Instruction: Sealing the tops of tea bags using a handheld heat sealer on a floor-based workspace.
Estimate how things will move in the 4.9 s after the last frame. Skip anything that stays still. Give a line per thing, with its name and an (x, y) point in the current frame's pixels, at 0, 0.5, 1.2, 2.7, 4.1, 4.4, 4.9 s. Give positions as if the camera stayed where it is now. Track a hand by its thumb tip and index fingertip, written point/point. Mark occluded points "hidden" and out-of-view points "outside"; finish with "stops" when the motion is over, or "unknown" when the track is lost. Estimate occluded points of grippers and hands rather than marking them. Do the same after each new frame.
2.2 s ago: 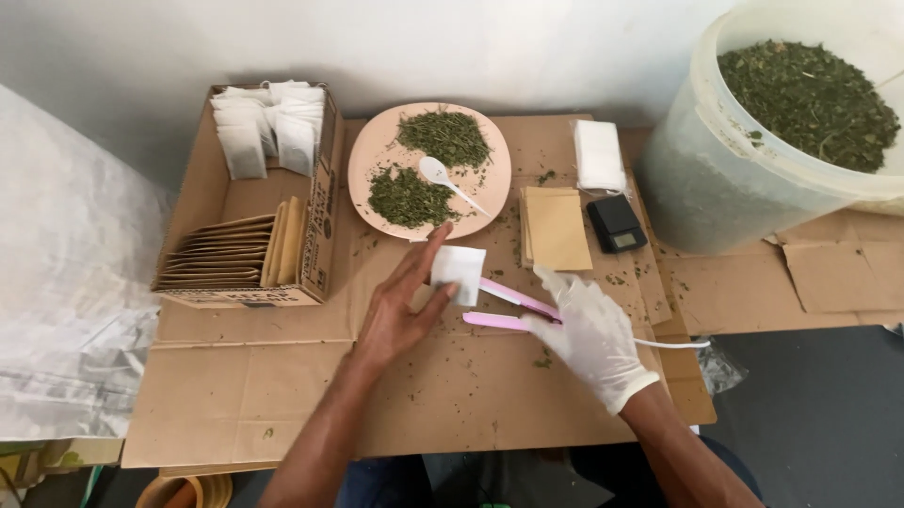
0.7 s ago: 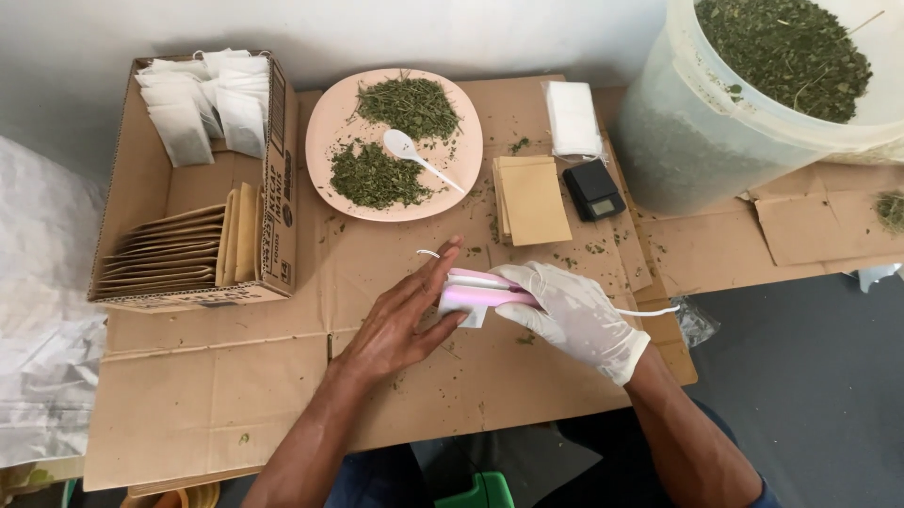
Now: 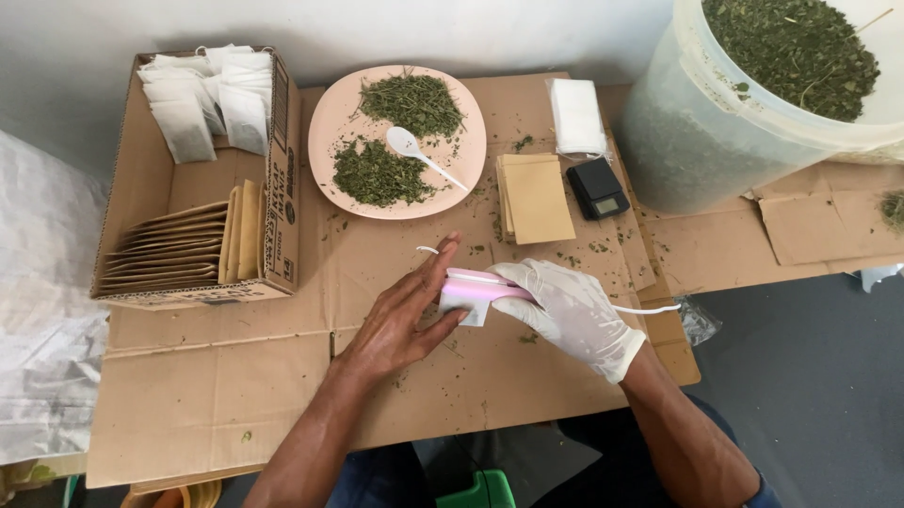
left hand: (462, 314)/(455, 245) (461, 316)/(449, 242) (459, 314)/(447, 238) (456, 316)/(442, 237) stops

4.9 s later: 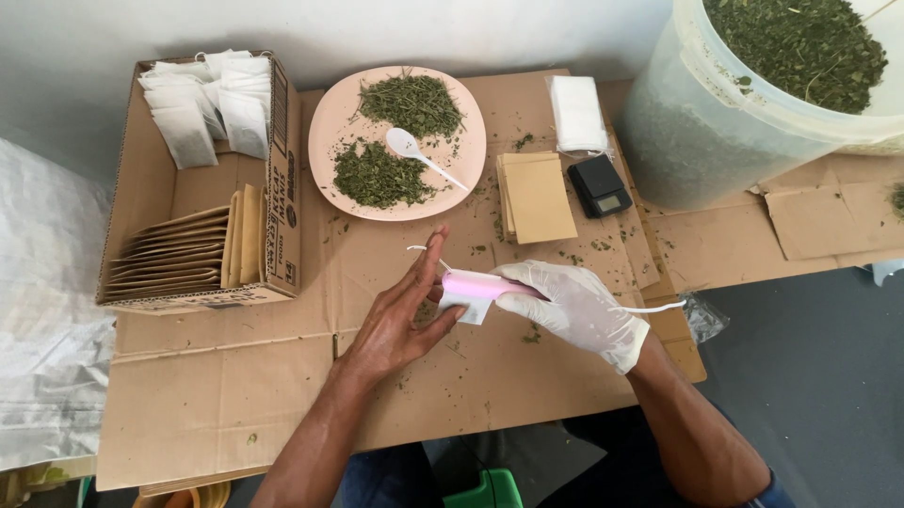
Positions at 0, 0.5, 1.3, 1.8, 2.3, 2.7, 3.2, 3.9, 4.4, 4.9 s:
white tea bag with string: (466, 302) (465, 301) (465, 301) (464, 301) (465, 302) (455, 289) (410, 258) stops
pink handheld heat sealer: (501, 288) (501, 286) (501, 283) (500, 283) (501, 283) (512, 276) (520, 267) (497, 284) (506, 298) (506, 298)
left hand: (458, 313)/(437, 235) (458, 311)/(437, 234) (459, 310)/(436, 231) (459, 310)/(433, 230) (459, 313)/(433, 232) (446, 303)/(418, 228) (409, 277)/(360, 206) stops
right hand: (502, 303)/(498, 273) (499, 302)/(497, 269) (500, 297)/(497, 266) (502, 299)/(497, 267) (502, 300)/(497, 264) (503, 292)/(500, 253) (504, 288)/(505, 240) (486, 303)/(488, 256) (510, 265)/(516, 248) (549, 243)/(541, 214)

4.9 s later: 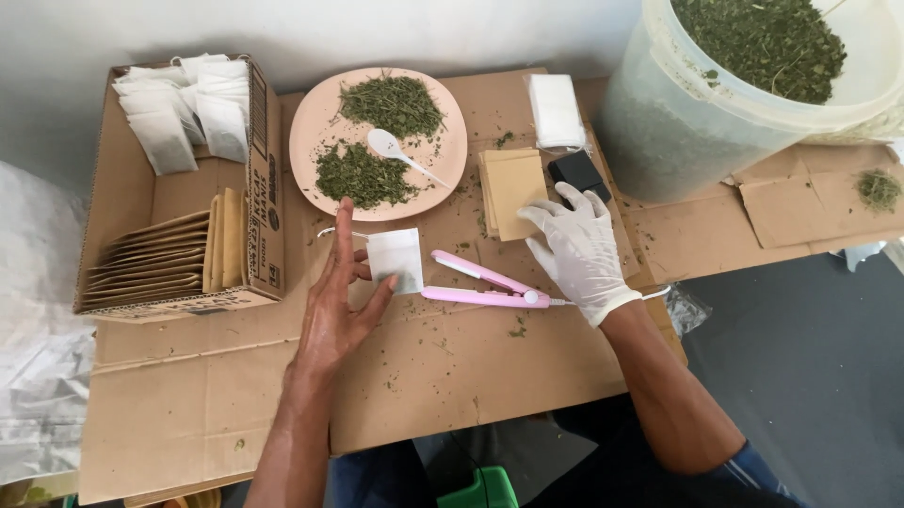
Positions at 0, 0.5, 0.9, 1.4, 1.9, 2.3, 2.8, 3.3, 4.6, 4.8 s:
white tea bag with string: (395, 261) (397, 262) (398, 261) (396, 262) (384, 266) (468, 307) (480, 306) (475, 308) (474, 327) (476, 326)
brown kraft paper pouch: (517, 195) (517, 195) (513, 194) (505, 188) (473, 272) (441, 353) (443, 334) (437, 338) (440, 302) (438, 297)
left hand: (394, 278)/(342, 208) (393, 277)/(347, 208) (393, 276)/(348, 210) (395, 281)/(340, 205) (378, 288)/(318, 205) (446, 322)/(435, 216) (456, 327)/(455, 222) (430, 316)/(442, 296) (422, 300)/(442, 261) (458, 321)/(456, 262)
right hand: (532, 242)/(523, 214) (510, 228)/(509, 215) (517, 231)/(516, 221) (542, 207)/(541, 198) (528, 250)/(508, 239) (513, 282)/(480, 280) (482, 294)/(482, 296) (482, 295)/(480, 294) (479, 305)/(472, 291) (476, 304)/(472, 294)

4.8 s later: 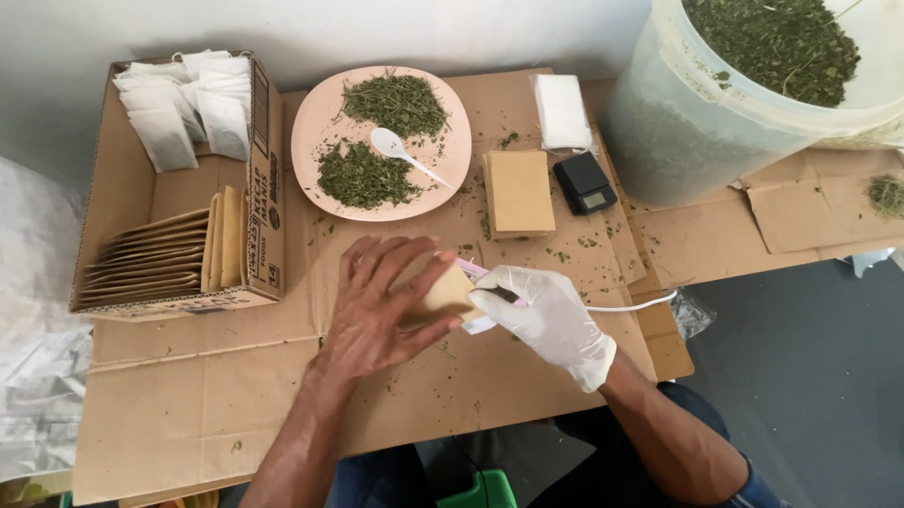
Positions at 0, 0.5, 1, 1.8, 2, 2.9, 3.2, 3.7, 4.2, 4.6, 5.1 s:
white tea bag with string: (479, 325) (492, 332) (506, 341) (479, 355) (507, 328) (492, 374) hidden hidden hidden hidden hidden
brown kraft paper pouch: (442, 294) (452, 312) (466, 335) (470, 331) (475, 306) (473, 341) (473, 336) (476, 340) (489, 336) (486, 334) (465, 320)
left hand: (461, 320)/(460, 260) (471, 317)/(484, 285) (452, 310)/(458, 303) (481, 322)/(493, 306) (468, 341)/(508, 260) (477, 379)/(513, 293) (481, 378)/(507, 286) (487, 376)/(503, 306) (499, 364)/(500, 304) (491, 358)/(493, 302) (475, 338)/(469, 289)
right hand: (479, 302)/(475, 293) (477, 312)/(486, 305) (484, 304)/(487, 316) (490, 326)/(491, 323) (483, 311)/(488, 321) (501, 331)/(495, 325) (495, 330)/(488, 324) (498, 320)/(494, 312) (479, 320)/(478, 310) (505, 323)/(474, 285) (494, 310)/(488, 271)

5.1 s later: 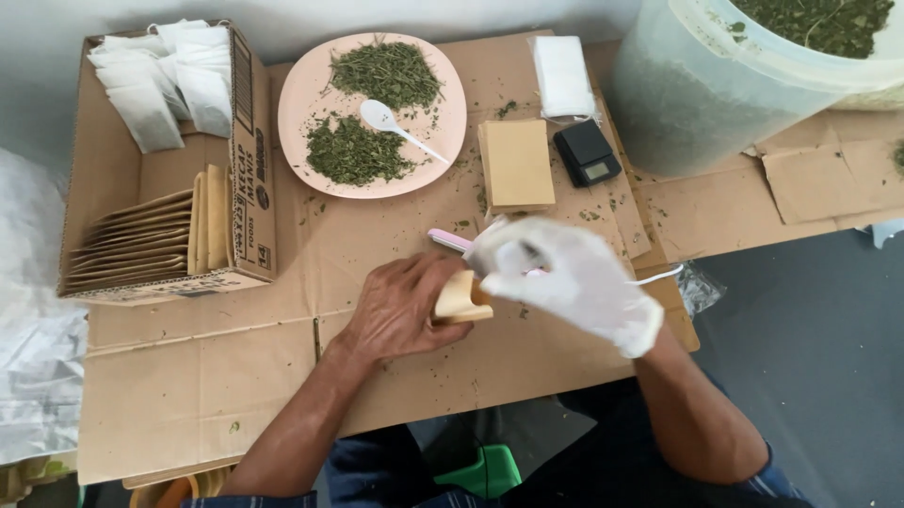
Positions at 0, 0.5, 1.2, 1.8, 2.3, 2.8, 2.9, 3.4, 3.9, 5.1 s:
white tea bag with string: hidden (503, 271) (493, 263) (485, 257) (471, 243) (466, 246) (463, 245) (461, 261) (456, 258) hidden
brown kraft paper pouch: (460, 298) (455, 295) (459, 297) (456, 293) (451, 280) (449, 277) (445, 276) (442, 281) stops
left hand: (471, 316)/(465, 265) (469, 321)/(451, 260) (477, 336)/(455, 260) (478, 329)/(452, 252) (478, 308)/(443, 238) (473, 298)/(439, 234) (471, 298)/(433, 233) (470, 303)/(442, 238) (467, 298)/(433, 241) (459, 299)/(437, 256)
right hand: (488, 287)/(483, 246) (527, 267)/(515, 251) (512, 257)/(499, 245) (493, 281)/(484, 243) (467, 269)/(466, 250) (474, 275)/(464, 258) (473, 279)/(464, 261) (472, 298)/(461, 277) (471, 292)/(457, 270) (451, 306)/(439, 281)

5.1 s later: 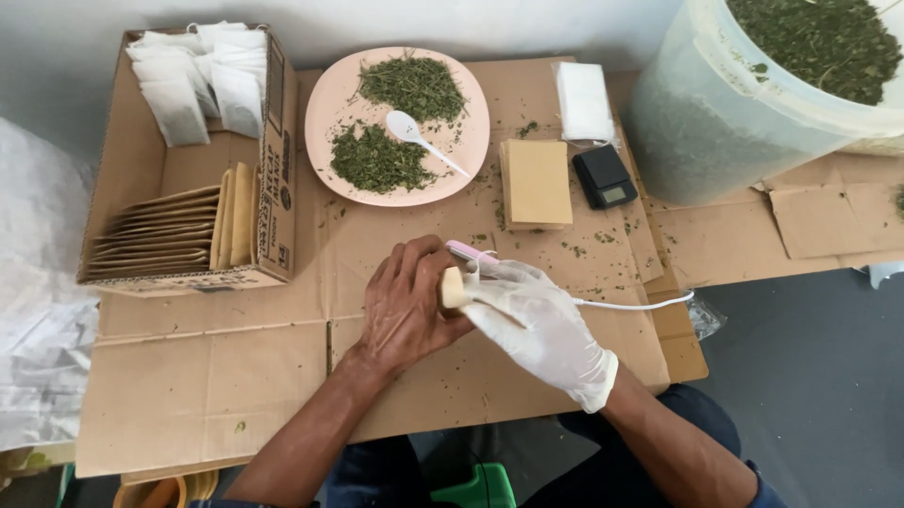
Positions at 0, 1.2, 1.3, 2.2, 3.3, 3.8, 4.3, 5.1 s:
brown kraft paper pouch: (452, 288) (458, 273) (459, 278) (471, 292) (473, 286) (456, 272) (456, 266) (449, 266)
left hand: (472, 306)/(454, 263) (408, 255)/(432, 222) (399, 259)/(428, 224) (460, 307)/(448, 277) (447, 302)/(463, 291) (452, 284)/(464, 273) (453, 286)/(459, 265) (449, 287)/(452, 258)
right hand: (469, 313)/(458, 287) (503, 314)/(477, 297) (496, 320)/(463, 294) (500, 352)/(473, 302) (508, 318)/(486, 305) (503, 297)/(491, 266) (507, 280)/(513, 230) (510, 275)/(513, 248)

